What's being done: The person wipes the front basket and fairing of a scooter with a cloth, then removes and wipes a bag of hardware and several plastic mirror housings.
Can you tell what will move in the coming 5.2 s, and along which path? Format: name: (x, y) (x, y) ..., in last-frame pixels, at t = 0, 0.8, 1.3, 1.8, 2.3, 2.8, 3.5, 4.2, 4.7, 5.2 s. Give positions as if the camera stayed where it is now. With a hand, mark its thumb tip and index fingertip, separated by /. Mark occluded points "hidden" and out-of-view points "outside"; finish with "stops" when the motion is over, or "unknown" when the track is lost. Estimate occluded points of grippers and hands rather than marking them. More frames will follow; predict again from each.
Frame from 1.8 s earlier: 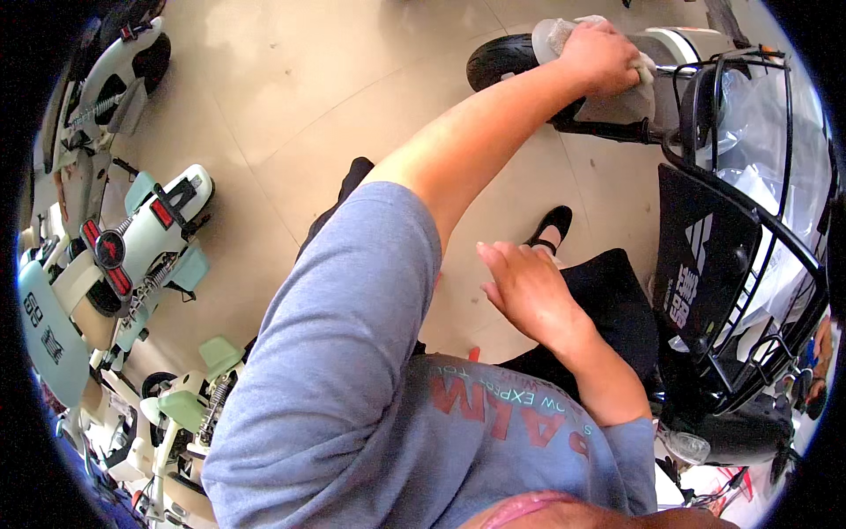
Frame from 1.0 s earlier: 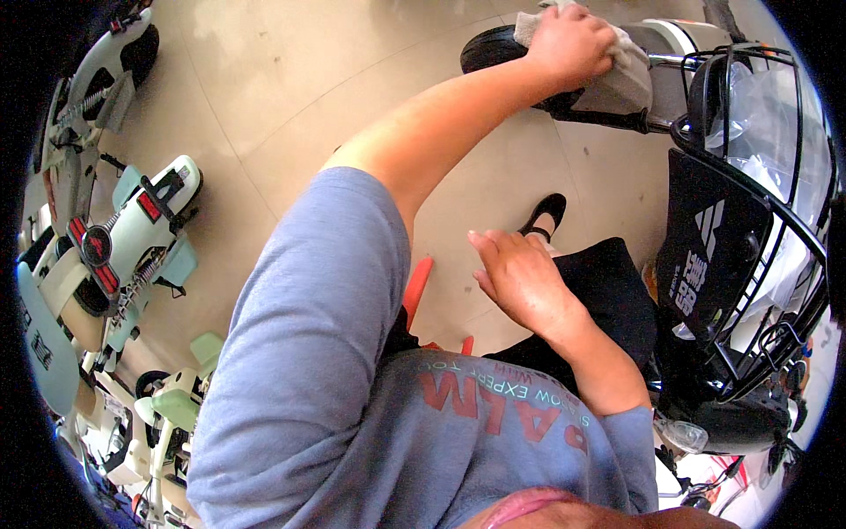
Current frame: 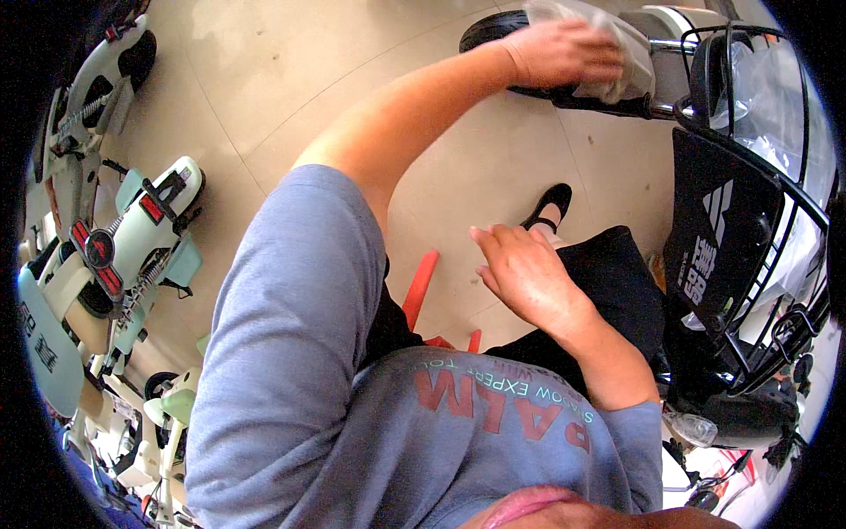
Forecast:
beige cleaning cloth: (601, 60) (541, 15) outside (669, 135) (678, 111) (692, 177) (742, 128) (727, 274) (762, 153) (712, 43)
left hand: (587, 64)/(609, 63) (525, 17)/outside outside (644, 166)/(672, 110) (650, 169)/(684, 114) (655, 222)/(711, 170) (661, 199)/(755, 172) (672, 305)/(732, 318) (689, 197)/(776, 180) (663, 73)/(717, 30)
right hand: (489, 273)/(481, 232) (493, 264)/(492, 231) (505, 237)/(512, 210) (708, 336)/(723, 325) (714, 289)/(715, 251) (708, 274)/(715, 242) (707, 275)/(714, 244) (712, 279)/(714, 245) (715, 286)/(718, 248) (715, 290)/(719, 249)

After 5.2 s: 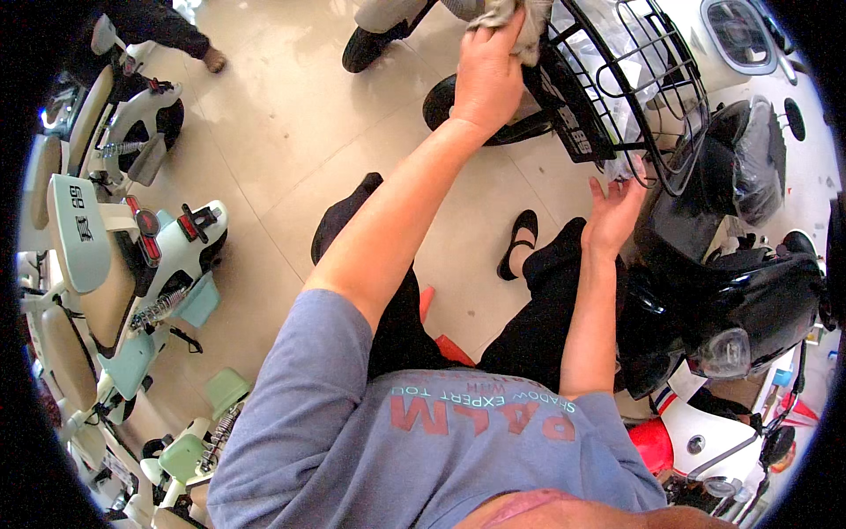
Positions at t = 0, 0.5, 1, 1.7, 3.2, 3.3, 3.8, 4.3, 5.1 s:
beige cleaning cloth: (521, 24) (517, 47) (518, 49) (589, 158) (568, 151) (558, 155) (550, 153) (553, 150) (523, 93)
left hand: (507, 51)/(520, 16) (508, 70)/(517, 43) (503, 67)/(508, 33) (558, 185)/(585, 148) (539, 172)/(579, 159) (531, 174)/(569, 163) (527, 167)/(549, 145) (540, 162)/(546, 128) (527, 128)/(529, 81)

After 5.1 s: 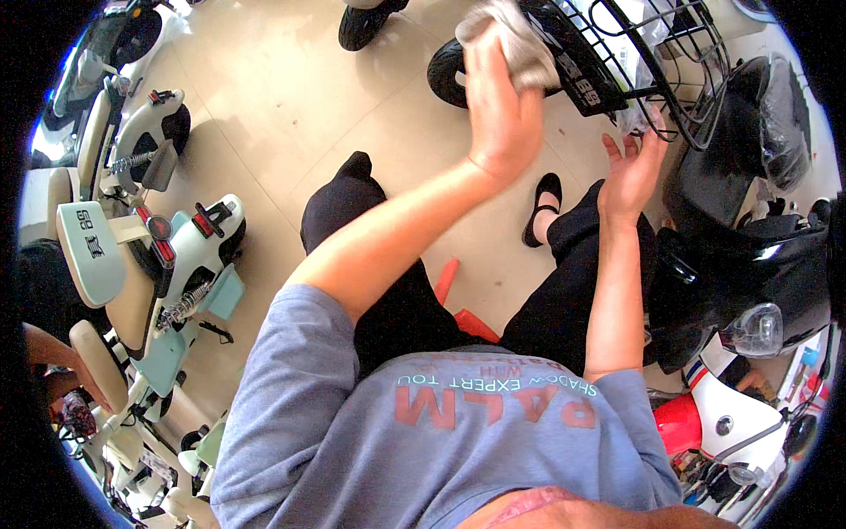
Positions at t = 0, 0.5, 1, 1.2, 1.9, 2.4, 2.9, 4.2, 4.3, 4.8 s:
beige cleaning cloth: (516, 46) (559, 45) (597, 53) (597, 59) (626, 145) (627, 117) (633, 134) (678, 152) (684, 131) (700, 74)
left hand: (527, 84)/(520, 33) (547, 93)/(563, 38) (566, 96)/(602, 60) (571, 108)/(606, 73) (605, 195)/(626, 152) (549, 69)/(561, 85) (548, 62)/(558, 84) stops
right hand: (650, 129)/(649, 110) (648, 131)/(648, 110) (643, 132)/(649, 109) (642, 130)/(645, 108) (618, 174)/(629, 149) (617, 131)/(642, 109) (646, 144)/(657, 135) (698, 127)/(690, 116) (702, 116)/(694, 106) (704, 64)/(687, 58)

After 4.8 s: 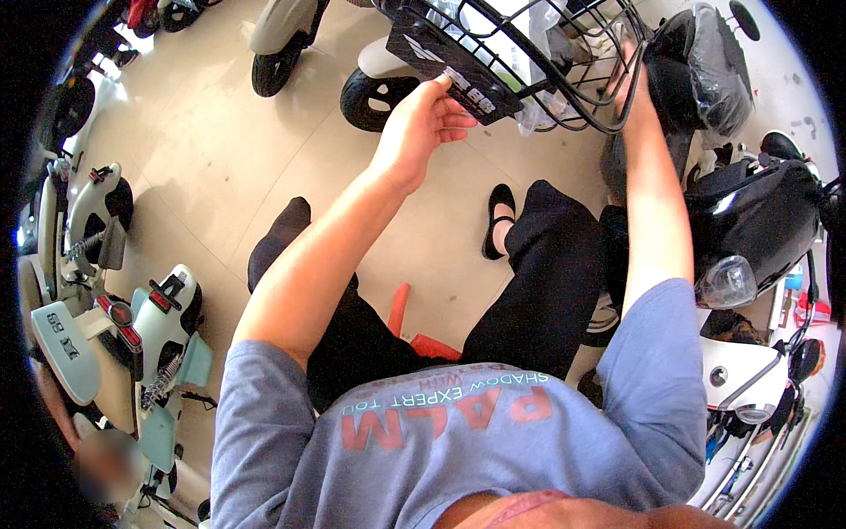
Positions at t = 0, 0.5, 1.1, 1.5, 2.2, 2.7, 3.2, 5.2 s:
beige cleaning cloth: (621, 46) (565, 136) (560, 154) (562, 131) (508, 150) (537, 92) (561, 89) (584, 127)
left hand: (443, 78)/(466, 94) (439, 77)/(460, 89) (420, 76)/(442, 87) (415, 73)/(441, 87) (407, 71)/(440, 82) (390, 58)/(429, 82) (398, 57)/(437, 80) (393, 60)/(436, 82)
right hand: (624, 35)/(605, 33) (590, 103)/(585, 96) (581, 127)/(573, 119) (597, 106)/(587, 98) (545, 118)/(528, 117) (572, 76)/(555, 68) (590, 70)/(579, 61) (599, 105)/(590, 95)

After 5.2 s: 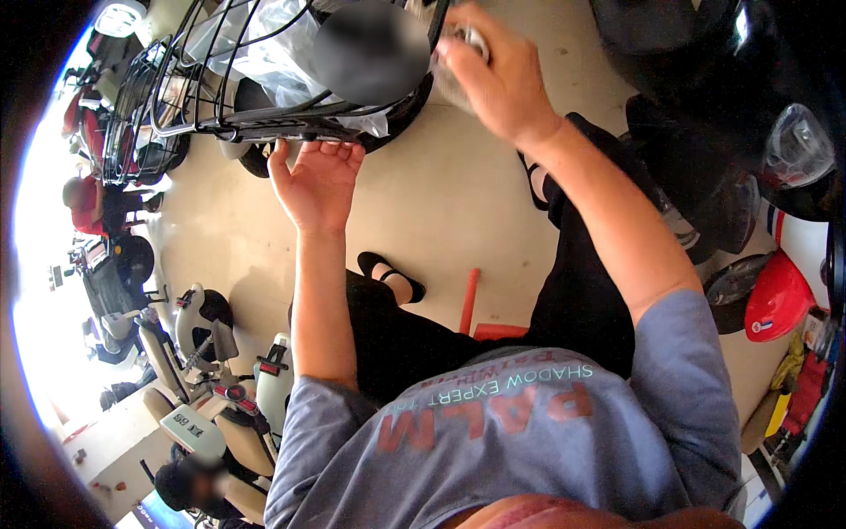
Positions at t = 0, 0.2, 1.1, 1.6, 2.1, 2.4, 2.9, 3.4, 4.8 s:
beige cleaning cloth: (457, 63) (466, 19) (479, 58) (428, 42) (463, 104) (463, 106) (415, 198) (419, 156) (445, 140)
left hand: (275, 142)/(316, 130) (278, 137)/(316, 129) (274, 140)/(313, 132) (275, 141)/(317, 131) (288, 135)/(325, 133) (296, 128)/(341, 116) (298, 123)/(347, 111) stops
right hand: (444, 29)/(441, 22) outside (476, 30)/(460, 18) (441, 48)/(437, 31) (453, 61)/(444, 44) (460, 63)/(454, 47) (419, 169)/(419, 156) (421, 115)/(414, 116) (447, 95)/(433, 96)

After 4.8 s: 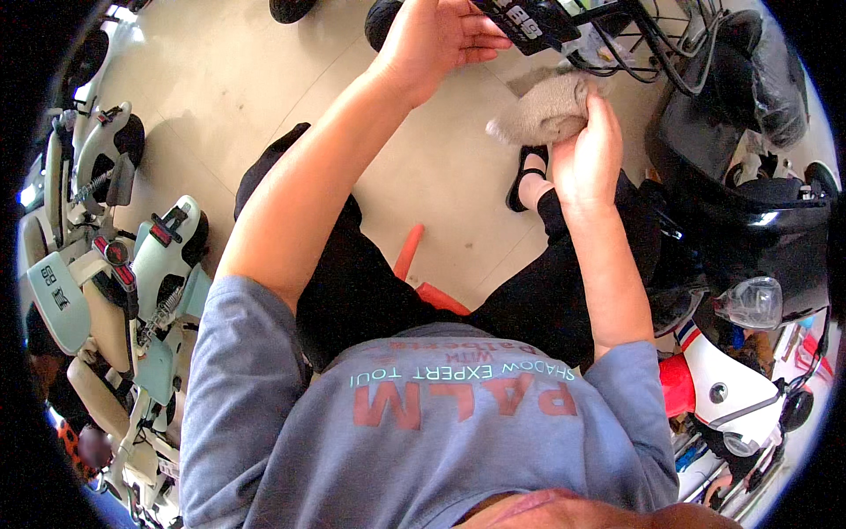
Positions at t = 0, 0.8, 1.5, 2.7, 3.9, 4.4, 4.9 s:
beige cleaning cloth: (549, 108) (567, 128) (599, 111) (652, 131) (603, 88) (616, 48) (614, 90)
right hand: (589, 82)/(569, 70) (613, 96)/(594, 90) (599, 102)/(603, 87) (662, 128)/(666, 105) (624, 71)/(618, 53) (625, 63)/(622, 43) (645, 67)/(641, 51)

